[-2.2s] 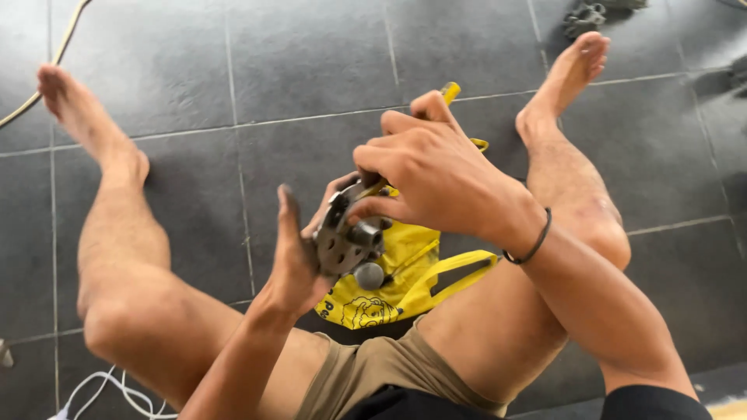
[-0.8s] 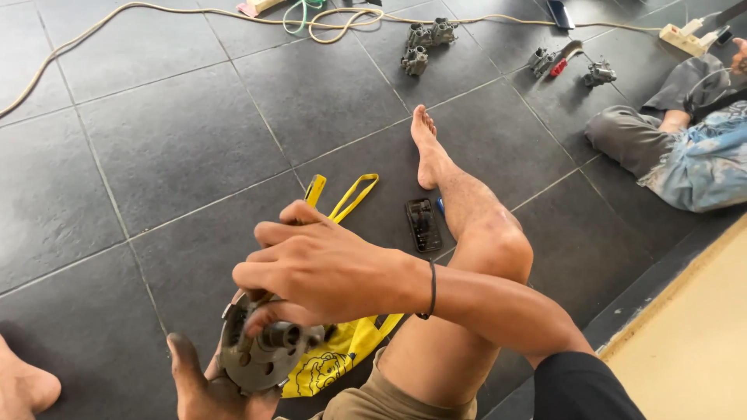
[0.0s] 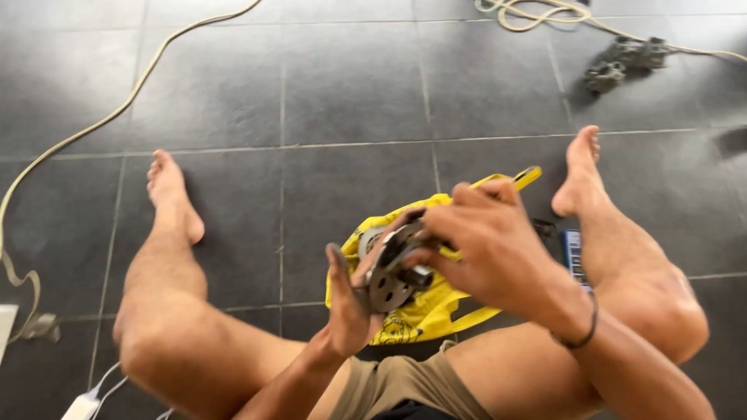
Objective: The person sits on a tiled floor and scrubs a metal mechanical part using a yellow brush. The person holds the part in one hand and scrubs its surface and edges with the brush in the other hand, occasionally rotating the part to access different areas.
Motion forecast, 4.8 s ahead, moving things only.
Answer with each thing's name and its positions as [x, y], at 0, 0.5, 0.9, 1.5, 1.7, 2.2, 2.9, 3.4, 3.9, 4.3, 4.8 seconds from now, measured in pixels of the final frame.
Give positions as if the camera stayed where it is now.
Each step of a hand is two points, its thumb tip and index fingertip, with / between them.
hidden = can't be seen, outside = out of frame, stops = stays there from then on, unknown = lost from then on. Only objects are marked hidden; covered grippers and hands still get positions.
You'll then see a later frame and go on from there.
round perforated metal clutch part with shaft: [397, 268] [403, 282] [402, 286] [399, 296] [399, 297] [407, 285] [403, 272] [397, 275] [403, 278] [425, 279] [445, 275]
yellow-handled wire brush: [455, 219] [451, 227] [452, 213] [437, 238] [428, 247] [459, 218] [457, 215] [446, 216] [450, 230] [501, 219] [527, 220]
left hand: [328, 245]/[414, 211] [341, 235]/[433, 228] [337, 239]/[428, 249] [367, 253]/[426, 264] [365, 248]/[428, 266] [375, 244]/[436, 249] [373, 243]/[434, 224] [367, 243]/[423, 223] [375, 239]/[437, 228] [408, 239]/[451, 228] [446, 247]/[464, 228]
right hand: [405, 255]/[430, 241] [392, 278]/[410, 267] [396, 267]/[427, 261] [389, 276]/[427, 268] [389, 292]/[415, 278] [407, 268]/[435, 254] [413, 278]/[431, 242] [400, 282]/[407, 249] [401, 291]/[416, 246] [448, 265]/[492, 241] [470, 262]/[513, 239]

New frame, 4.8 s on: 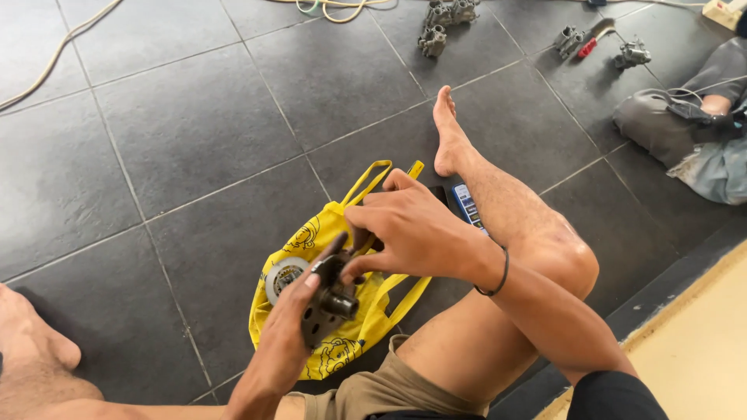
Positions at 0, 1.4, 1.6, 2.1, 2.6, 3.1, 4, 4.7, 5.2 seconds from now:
round perforated metal clutch part with shaft: [327, 301] [306, 323] [307, 320] [304, 324] [299, 319] [288, 325] [292, 328] [284, 331] [284, 328]
yellow-handled wire brush: [376, 219] [328, 279] [336, 257] [329, 263] [326, 250] [317, 252] [318, 256] [307, 271] [310, 260]
left hand: [312, 277]/[333, 245] [292, 305]/[301, 288] [289, 304]/[294, 284] [286, 309]/[290, 289] [276, 300]/[298, 277] [260, 313]/[274, 293] [267, 318]/[280, 289] [263, 315]/[274, 294] [255, 316]/[272, 285]
right hand: [338, 282]/[373, 241] [306, 340]/[325, 293] [309, 329]/[319, 284] [308, 339]/[314, 290] [294, 332]/[309, 284] [282, 335]/[294, 286] [284, 340]/[304, 287] [280, 361]/[293, 300] [281, 344]/[292, 289]

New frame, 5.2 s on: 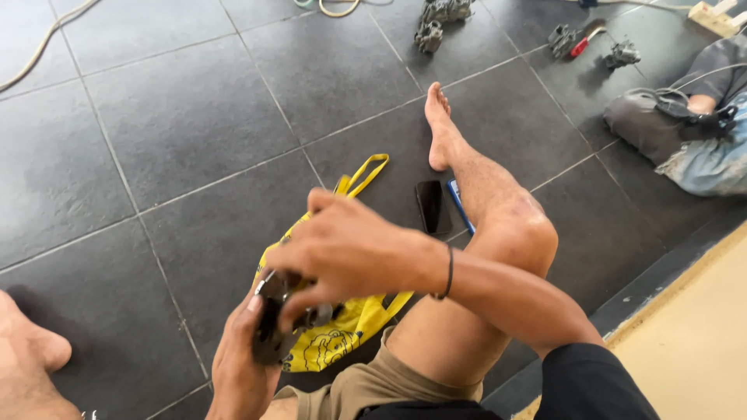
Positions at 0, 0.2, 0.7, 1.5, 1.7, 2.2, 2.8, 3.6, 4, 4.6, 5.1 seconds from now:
round perforated metal clutch part with shaft: [282, 317] [277, 327] [283, 312] [280, 309] [282, 308] [274, 303] [165, 327] [139, 336] [235, 313] [255, 308] [264, 312]
yellow-handled wire brush: [309, 247] [304, 261] [313, 240] [316, 226] [303, 248] [319, 229] [349, 244] [374, 275] [364, 149] [272, 249] [270, 254]
left hand: [253, 305]/[269, 275] [254, 316]/[264, 300] [263, 301]/[285, 253] [260, 297]/[280, 246] [264, 298]/[285, 251] [253, 296]/[279, 243] [93, 335]/[125, 266] [60, 363]/[74, 277] [179, 306]/[228, 237] [206, 293]/[255, 237] [234, 287]/[269, 281]
right hand: [282, 330]/[291, 276] [278, 354]/[294, 292] [287, 322]/[310, 275] [290, 314]/[313, 272] [282, 333]/[305, 293] [291, 299]/[311, 265] [341, 260]/[344, 253] [384, 270]/[375, 268] [367, 153]/[363, 130] [268, 267]/[271, 252] [264, 315]/[270, 281]

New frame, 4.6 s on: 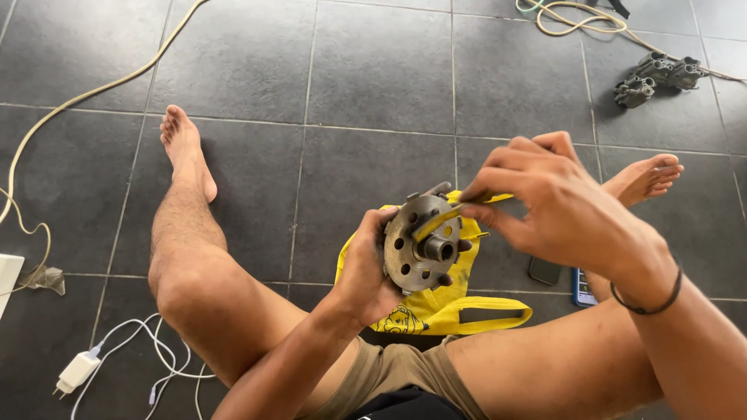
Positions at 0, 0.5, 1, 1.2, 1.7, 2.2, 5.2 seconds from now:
round perforated metal clutch part with shaft: [421, 243] [422, 250] [420, 256] [426, 255] [425, 254] [423, 256] [468, 216]
yellow-handled wire brush: [473, 203] [469, 207] [460, 223] [468, 201] [472, 186] [459, 199] hidden
left hand: [397, 209]/[449, 187] [410, 217]/[439, 229] [414, 216]/[444, 233] [411, 218]/[443, 236] [407, 217]/[449, 224] [408, 218]/[448, 226] [449, 192]/[464, 218]
right hand: [462, 216]/[469, 205] [435, 252]/[454, 228] [430, 271]/[445, 240] [433, 242]/[458, 217] [435, 220]/[474, 193] [430, 243]/[460, 208] unknown

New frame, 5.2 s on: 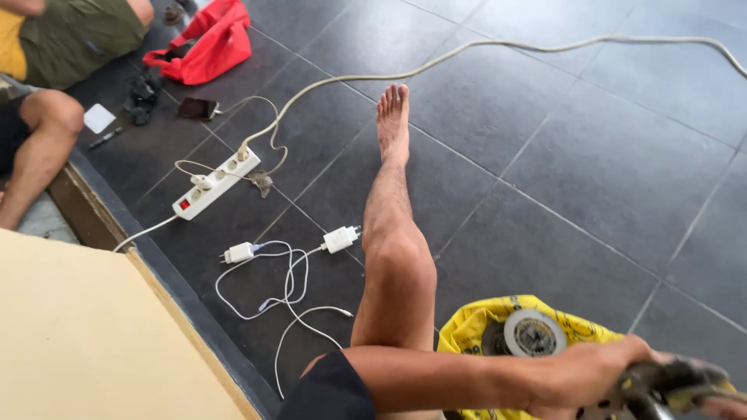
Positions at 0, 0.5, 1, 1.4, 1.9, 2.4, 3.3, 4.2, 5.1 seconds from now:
round perforated metal clutch part with shaft: [671, 391] outside [633, 414] [617, 414] outside [648, 395] [653, 390] [640, 419] [623, 415]
yellow-handled wire brush: hidden [744, 413] outside [725, 416] [726, 418] outside outside outside [717, 416]
left hand: [663, 349]/[662, 388] [658, 382]/[680, 411] [634, 362]/[682, 417] [624, 368]/[658, 400] [620, 371]/[654, 409] [630, 347]/[712, 357] [561, 361]/[614, 381] [612, 375]/[679, 372] [601, 376]/[663, 377]

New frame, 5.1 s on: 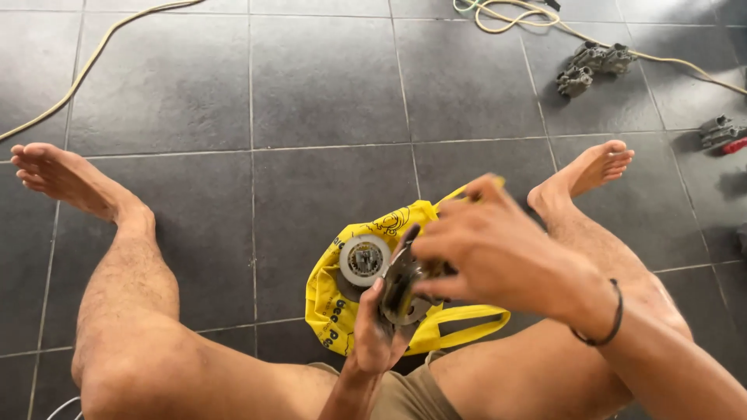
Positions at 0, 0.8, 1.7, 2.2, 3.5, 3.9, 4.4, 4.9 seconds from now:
yellow-handled wire brush: [444, 241] [437, 251] [460, 218] [460, 220] [452, 226] [445, 242] [433, 251] [446, 256]
left hand: [377, 277]/[414, 235] [384, 275]/[420, 261] [375, 268]/[423, 244] [370, 273]/[402, 223] [360, 287]/[388, 225] [362, 286]/[390, 234] [361, 297]/[377, 223] [380, 313]/[396, 225]
right hand: [413, 294]/[441, 273] [402, 300]/[437, 278] [419, 258]/[449, 241] [429, 257]/[463, 243] [421, 256]/[448, 242] [415, 272]/[449, 253] [406, 270]/[440, 244] [414, 280]/[427, 250]

